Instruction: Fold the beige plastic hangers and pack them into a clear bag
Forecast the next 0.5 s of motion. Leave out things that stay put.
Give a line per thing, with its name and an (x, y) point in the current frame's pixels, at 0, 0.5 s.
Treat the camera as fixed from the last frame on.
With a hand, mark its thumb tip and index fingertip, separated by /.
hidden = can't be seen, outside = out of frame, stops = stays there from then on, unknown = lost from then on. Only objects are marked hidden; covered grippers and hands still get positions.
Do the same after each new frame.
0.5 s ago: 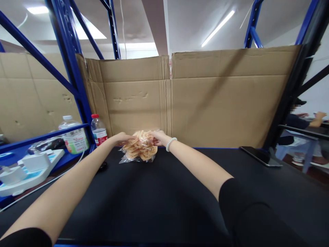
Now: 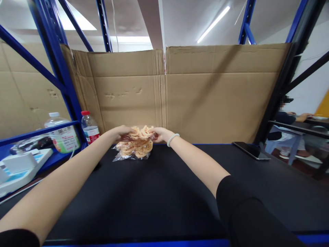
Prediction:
clear bag of beige plastic hangers: (140, 134) (160, 142)
right hand: (146, 127)/(145, 129) (166, 143)/(165, 144)

